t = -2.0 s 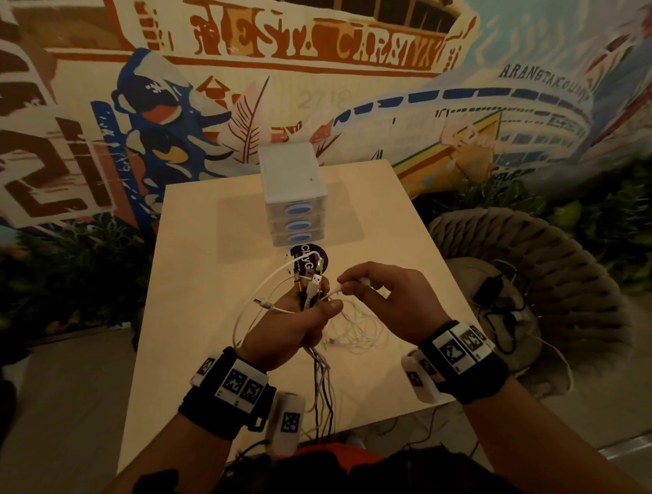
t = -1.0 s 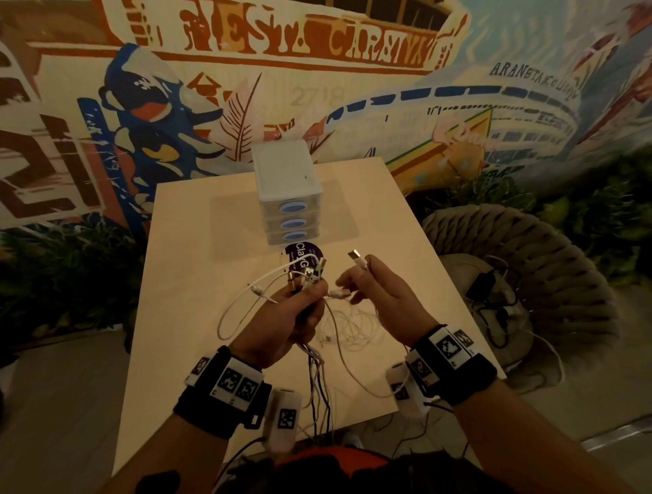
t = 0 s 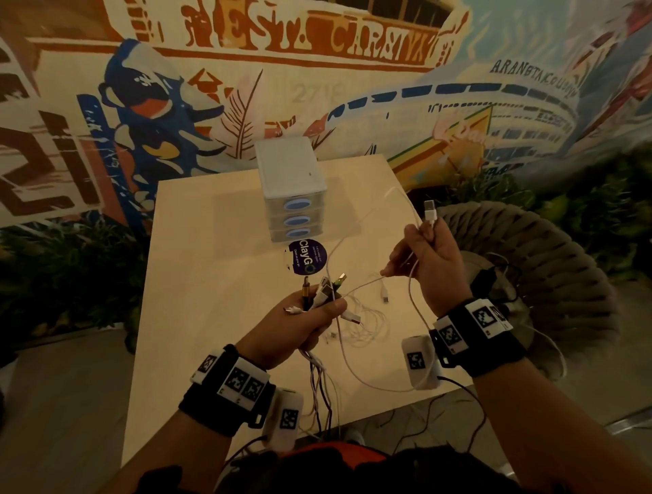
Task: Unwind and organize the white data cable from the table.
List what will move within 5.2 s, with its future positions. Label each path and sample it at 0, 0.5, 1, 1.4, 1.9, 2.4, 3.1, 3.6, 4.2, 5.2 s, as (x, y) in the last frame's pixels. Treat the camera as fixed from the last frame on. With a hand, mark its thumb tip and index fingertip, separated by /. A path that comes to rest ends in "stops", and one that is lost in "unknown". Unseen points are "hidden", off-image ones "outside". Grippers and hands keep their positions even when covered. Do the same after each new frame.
bundle of black and white cables: (314, 311) (310, 308) (308, 306) (312, 306) (305, 306) (309, 301) (283, 295) (280, 302) (298, 314) (266, 322)
white data cable: (377, 385) (378, 375) (370, 387) (371, 358) (386, 352) (344, 284) (336, 306) (344, 390) hidden hidden
left hand: (341, 302)/(341, 306) (332, 292)/(329, 308) (329, 290)/(320, 301) (348, 302)/(344, 304) (323, 313)/(335, 288) (319, 278)/(331, 294) (290, 263)/(300, 279) (290, 269)/(300, 289) (309, 280)/(317, 293) (254, 259)/(273, 275)
right hand: (410, 228)/(416, 239) (382, 261)/(401, 269) (345, 293)/(361, 298) (371, 277)/(392, 280) (385, 267)/(403, 285) (348, 285)/(338, 299) (343, 330)/(335, 331) (384, 461)/(374, 445) (287, 351)/(288, 357) (377, 418)/(403, 432)

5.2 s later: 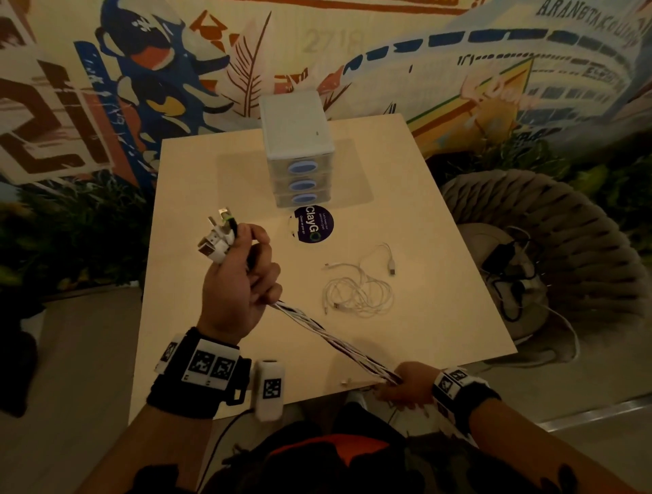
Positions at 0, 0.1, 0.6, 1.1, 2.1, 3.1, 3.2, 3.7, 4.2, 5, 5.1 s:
bundle of black and white cables: (263, 290) (259, 289) (267, 282) (273, 289) (279, 282) (275, 265) (266, 262) (250, 265) (255, 271) (281, 293) (291, 293)
thin white data cable: (368, 291) (368, 291) (368, 291) (368, 291) (388, 239) (353, 262) (362, 249) (326, 277) (337, 328) (360, 358) (364, 358)
left hand: (246, 225)/(265, 244) (241, 223)/(258, 240) (266, 234)/(284, 251) (276, 254)/(293, 270) (284, 246)/(304, 259) (280, 227)/(294, 244) (266, 226)/(282, 243) (250, 228)/(269, 239) (257, 236)/(273, 258) (293, 254)/(309, 282) (307, 256)/(321, 293)
right hand: (374, 389)/(400, 403) (385, 391)/(406, 405) (387, 402)/(386, 391) (386, 261)/(404, 255) (418, 193)/(415, 198) (372, 274)/(374, 296) (389, 265)/(389, 285) (395, 303)/(415, 327) (395, 382)/(403, 404) (376, 298)/(369, 289) (355, 254)/(343, 233)

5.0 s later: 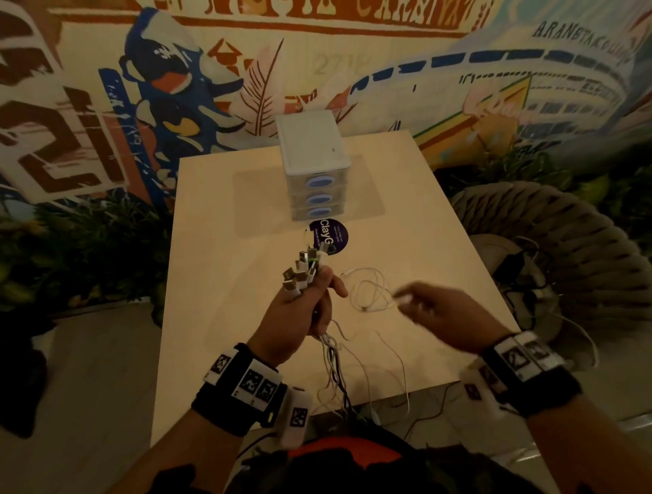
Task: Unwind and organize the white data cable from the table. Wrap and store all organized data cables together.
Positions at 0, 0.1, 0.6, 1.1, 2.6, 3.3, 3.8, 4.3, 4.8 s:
bundle of black and white cables: (314, 300) (325, 301) (331, 296) (349, 344) (321, 298) (324, 275) (322, 281) (346, 298) (333, 291)
thin white data cable: (397, 362) (403, 361) (410, 368) (421, 369) hidden hidden hidden hidden hidden
short white data cable: (368, 289) (368, 289) (368, 289) hidden (397, 285) (399, 309) (394, 347) (399, 362) hidden
left hand: (324, 263)/(341, 290) (340, 265)/(354, 300) (356, 284)/(366, 300) (348, 281)/(351, 304) (338, 268)/(355, 263) (332, 240)/(345, 262) (335, 244)/(340, 266) (371, 271)/(352, 293) (364, 264)/(340, 273)
right hand: (401, 306)/(393, 298) (384, 262)/(371, 243) (344, 265)/(331, 259) (317, 271)/(297, 255) (392, 261)/(393, 269) (399, 313)/(401, 332) (426, 383)/(423, 394) (408, 399)/(413, 403) (334, 332)/(339, 343)

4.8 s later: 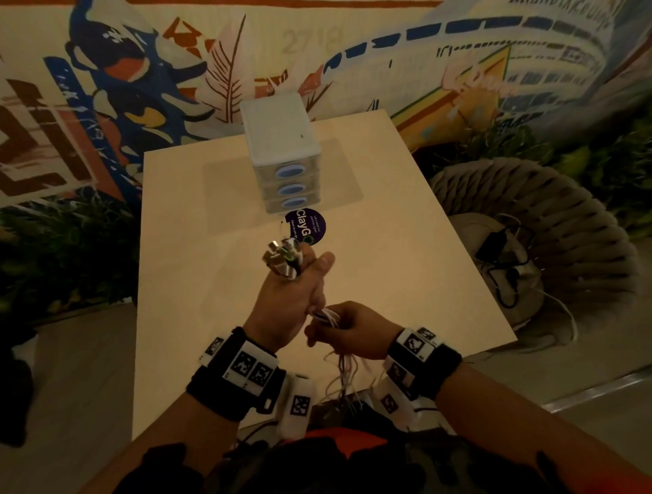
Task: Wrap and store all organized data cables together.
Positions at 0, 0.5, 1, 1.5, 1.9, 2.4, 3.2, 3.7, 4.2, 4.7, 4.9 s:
bundle of black and white cables: (302, 290) (289, 298) (336, 276) (301, 283) (321, 284) (320, 270) (343, 292) (328, 296) (330, 295) (329, 264) (322, 247)
left hand: (332, 260)/(306, 271) (305, 254)/(278, 267) (382, 271)/(355, 284) (308, 232)/(281, 265) (343, 253)/(328, 273) (334, 258)/(327, 254) (344, 300)/(335, 294) (320, 298)/(310, 304) (321, 300)/(311, 307) (323, 286)/(319, 258) (340, 260)/(343, 250)
right hand: (307, 331)/(313, 342) (378, 369)/(402, 383) (333, 338)/(320, 318) (350, 298)/(378, 320) (351, 298)/(355, 319) (340, 272)/(353, 295) (331, 256)/(352, 297) (325, 316)/(342, 308) (328, 316)/(340, 314) (343, 285)/(351, 284) (325, 269)/(329, 276)

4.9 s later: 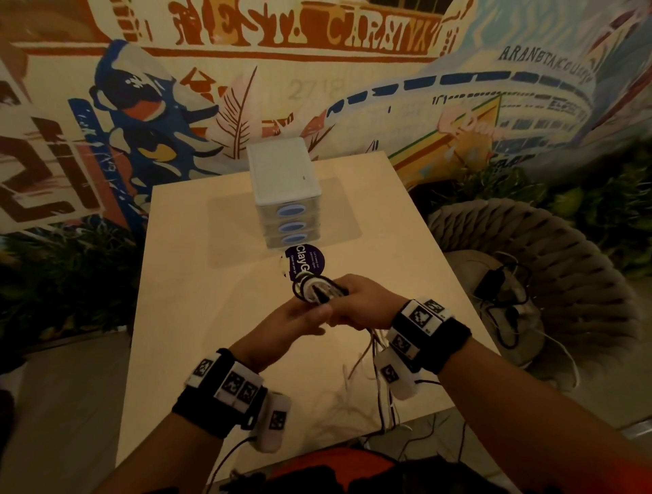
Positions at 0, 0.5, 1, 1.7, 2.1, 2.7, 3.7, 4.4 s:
bundle of black and white cables: (318, 290) (296, 286) (287, 294) (323, 331) (320, 346) (320, 338) (300, 302) (272, 294)
left hand: (335, 305)/(339, 293) (310, 259)/(332, 278) (323, 287)/(303, 293) (325, 334)/(332, 332) (316, 345)/(313, 347) (314, 343)/(308, 338) (336, 313)/(341, 284) (298, 271)/(287, 297)
right hand: (321, 312)/(325, 319) (309, 320)/(314, 321) (336, 319)/(343, 334) (334, 314)/(342, 338) (308, 339)/(323, 357) (319, 348)/(335, 355) (307, 325)/(312, 333) (325, 315)/(347, 341)

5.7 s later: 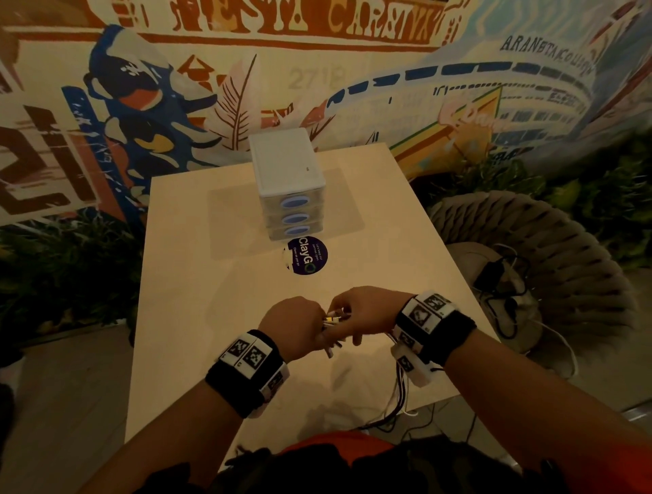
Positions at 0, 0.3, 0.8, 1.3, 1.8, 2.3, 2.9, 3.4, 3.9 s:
bundle of black and white cables: (332, 324) (329, 333) (334, 332) (341, 295) (312, 288) (311, 293) (334, 332) (332, 332) (318, 334)
left hand: (327, 336)/(311, 332) (319, 336)/(310, 342) (331, 342)/(318, 333) (346, 322)/(338, 282) (331, 274)/(345, 280) (336, 306)/(337, 292) (335, 333)/(329, 325) (325, 339)/(315, 340) (315, 338)/(308, 319)
right hand: (316, 336)/(331, 327) (324, 355)/(333, 343) (341, 349)/(342, 351) (345, 325)/(343, 323) (318, 339)/(317, 330) (337, 326)/(340, 339) (334, 313)/(336, 344) (317, 363)/(324, 357) (322, 350)/(324, 351)

